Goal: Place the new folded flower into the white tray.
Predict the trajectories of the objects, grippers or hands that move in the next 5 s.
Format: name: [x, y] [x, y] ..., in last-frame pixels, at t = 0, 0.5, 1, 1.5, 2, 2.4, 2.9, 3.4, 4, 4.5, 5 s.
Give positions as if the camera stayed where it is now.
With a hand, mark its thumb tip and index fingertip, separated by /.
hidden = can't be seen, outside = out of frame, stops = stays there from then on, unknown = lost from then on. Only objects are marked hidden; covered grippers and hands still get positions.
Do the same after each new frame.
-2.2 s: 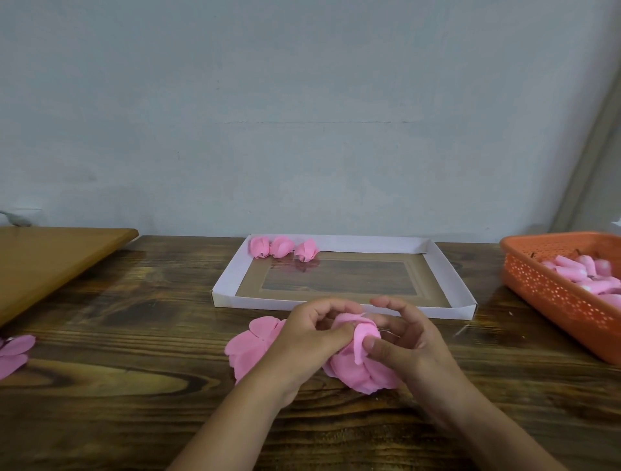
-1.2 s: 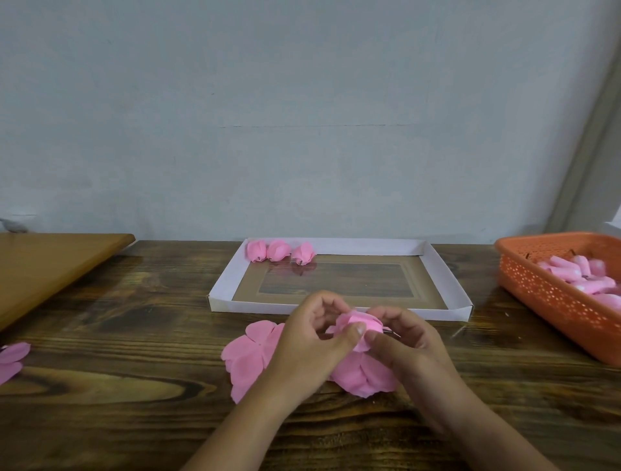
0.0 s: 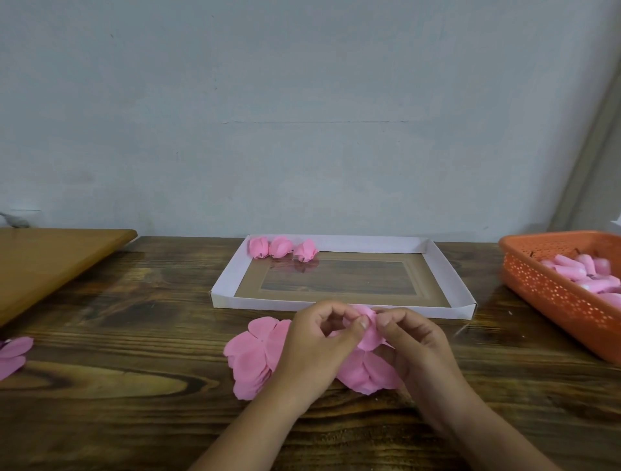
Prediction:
pink foam rose bud: [364, 326] [365, 327] [363, 318] [365, 319] [363, 324] [368, 315] [362, 317] [370, 313] [359, 333] [354, 330] [361, 330]
left hand: [365, 317]/[367, 317] [362, 317]/[365, 318] [372, 320]/[359, 298] [368, 327]/[367, 305] [361, 316]/[364, 310] [371, 313]/[358, 294] [366, 317]/[360, 326] [400, 332]/[384, 311] [404, 333]/[398, 309] [401, 332]/[398, 330] [403, 344]/[392, 304]
right hand: [377, 314]/[367, 327] [369, 324]/[358, 307] [375, 319]/[357, 310] [370, 328]/[361, 315] [370, 327]/[355, 314] [373, 322]/[366, 304] [367, 332]/[363, 312] [381, 324]/[355, 306] [369, 342]/[336, 321] stops

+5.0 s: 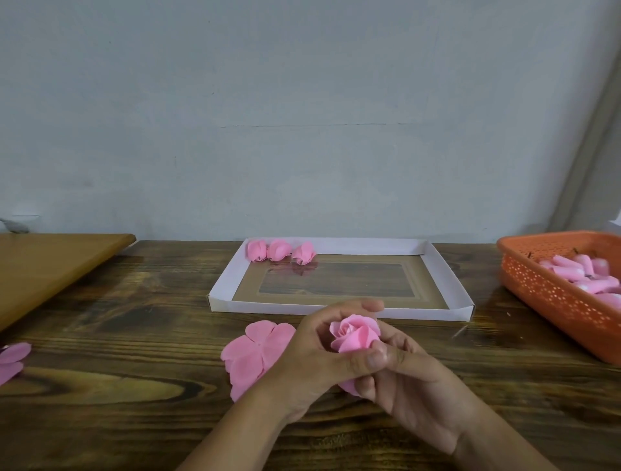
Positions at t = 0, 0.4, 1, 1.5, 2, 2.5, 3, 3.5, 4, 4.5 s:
pink foam rose bud: [356, 334] [345, 339] [329, 329] [332, 344] [332, 353] [331, 345] [336, 345] [358, 311] [334, 335] [330, 336]
left hand: [397, 348]/[388, 307] [401, 348]/[392, 345] [354, 292]/[379, 316] [351, 301]/[349, 341] [331, 278]/[333, 344] [334, 294]/[342, 290] [344, 303]/[353, 300] [391, 347]/[384, 303] [384, 316]/[386, 346] [376, 310]/[377, 352]
right hand: [366, 347]/[330, 327] [363, 355]/[326, 334] [343, 349]/[335, 346] [338, 362]/[340, 389] [331, 379]/[333, 380] [335, 363]/[335, 385] [338, 367]/[331, 347] [372, 339]/[338, 315] [351, 348]/[320, 343] [346, 346]/[324, 347]

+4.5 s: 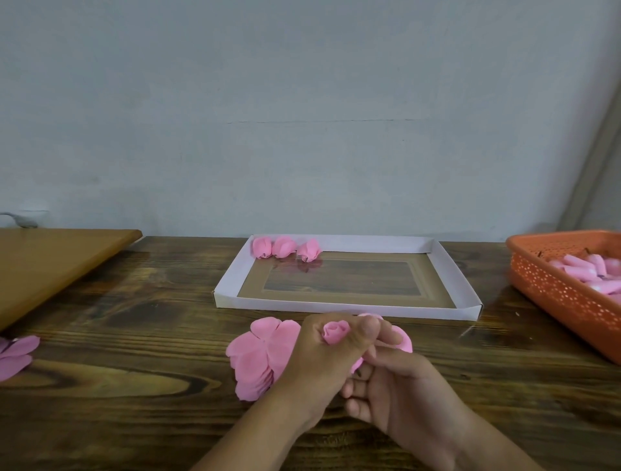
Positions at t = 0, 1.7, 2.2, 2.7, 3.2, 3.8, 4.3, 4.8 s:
pink foam rose bud: [337, 334] [319, 334] stops
left hand: [384, 308]/[384, 351] [316, 279]/[322, 316] stops
right hand: [352, 344]/[329, 345] [530, 274]/[532, 279] [389, 333]/[414, 345] [395, 330]/[404, 338] [396, 326]/[410, 347] [397, 333]/[401, 337] [398, 325]/[407, 340] [383, 343]/[384, 331]

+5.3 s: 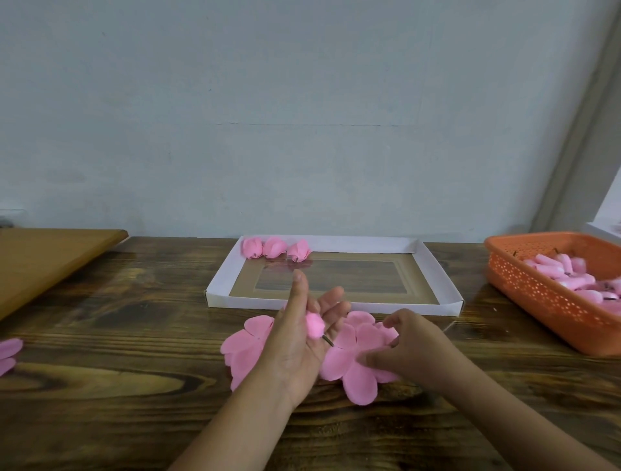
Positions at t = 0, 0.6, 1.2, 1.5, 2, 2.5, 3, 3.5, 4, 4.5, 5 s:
pink foam rose bud: [313, 325] [307, 320] [301, 317] [297, 313] [299, 315] [301, 316] [301, 317] [301, 317] [301, 317] [296, 314] [295, 314]
pink five-petal foam cutout: [360, 360] [364, 356] [359, 356] [355, 343] [350, 349] [347, 378] [346, 378] [348, 379] [345, 381] [358, 342] [358, 330]
left hand: [301, 272]/[311, 309] [289, 271]/[305, 306] [280, 268]/[297, 301] [273, 263]/[293, 298] [277, 266]/[296, 301] [281, 267]/[299, 302] [281, 266]/[300, 302] [282, 267]/[299, 302] [282, 267]/[299, 301] [275, 265]/[293, 300] [272, 265]/[294, 299]
right hand: [356, 356]/[378, 323] [364, 352]/[360, 347] [364, 363]/[340, 342] [359, 347]/[339, 331] [346, 333]/[341, 328] [341, 332]/[346, 326] [346, 344]/[339, 337] [351, 364]/[341, 344] [345, 342]/[345, 352] [355, 327]/[353, 318] [356, 311]/[349, 335]

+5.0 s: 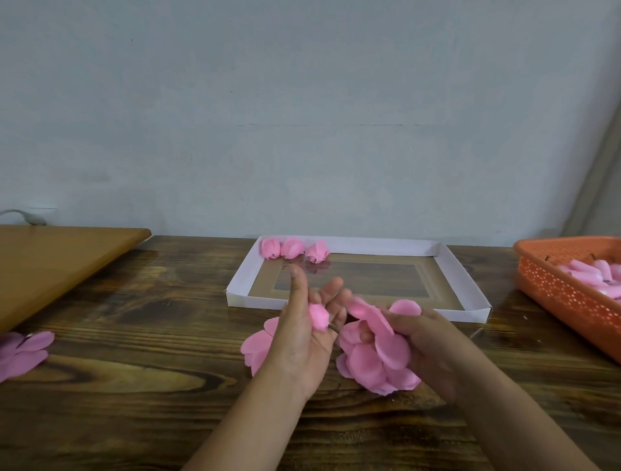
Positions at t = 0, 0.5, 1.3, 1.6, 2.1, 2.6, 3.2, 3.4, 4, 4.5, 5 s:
pink foam rose bud: [317, 317] [318, 318] [320, 319] [321, 319] [321, 319] [320, 318] [330, 319] [336, 321] [344, 326] [345, 326] [339, 327]
pink five-petal foam cutout: [380, 335] [381, 334] [387, 334] [389, 331] [411, 318] [392, 341] [364, 362] [369, 361] [366, 362] [365, 356] [356, 343]
left hand: [294, 266]/[316, 301] [297, 267]/[317, 302] [302, 268]/[319, 305] [302, 269]/[320, 305] [302, 268]/[319, 305] [303, 267]/[322, 304] [329, 270]/[346, 321] [349, 282]/[358, 336] [367, 287]/[366, 339] [363, 284]/[369, 336] [329, 274]/[345, 322]
right hand: [379, 315]/[371, 340] [375, 323]/[371, 330] [394, 315]/[375, 316] [394, 301]/[381, 277] [437, 281]/[411, 273] [397, 303]/[381, 339] [377, 325]/[349, 344] [380, 327]/[363, 334] [381, 318]/[357, 332] [374, 311]/[331, 331] [359, 361]/[334, 340]

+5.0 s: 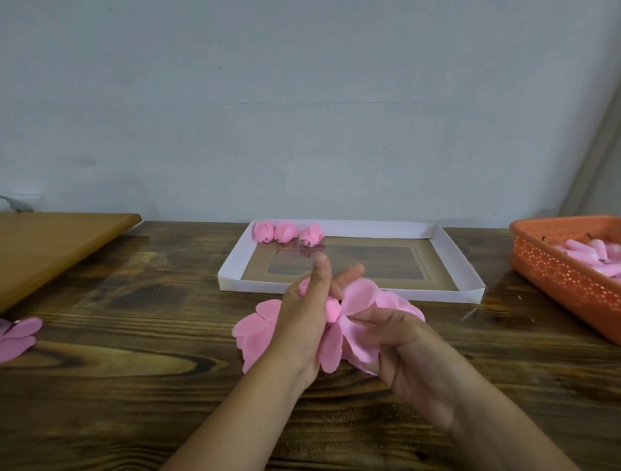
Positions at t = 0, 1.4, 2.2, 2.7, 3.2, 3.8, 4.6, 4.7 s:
pink foam rose bud: [329, 307] [326, 306] [324, 300] [327, 299] [331, 299] [338, 302] [351, 292] [355, 286]
pink five-petal foam cutout: [347, 323] [345, 323] [342, 316] [343, 318] [346, 321] [353, 324] [363, 310] [369, 304]
left hand: [319, 253]/[336, 302] [316, 248]/[329, 298] [336, 258]/[375, 279] [352, 261]/[382, 277] [350, 261]/[369, 264] [353, 265]/[389, 291] [336, 261]/[373, 250] [330, 253]/[362, 239]
right hand: [351, 341]/[325, 321] [370, 344]/[331, 320] [343, 321]/[329, 321] [350, 321]/[338, 325] [352, 318]/[330, 315] [349, 306]/[325, 296] [357, 294]/[333, 292] [362, 285]/[338, 293]

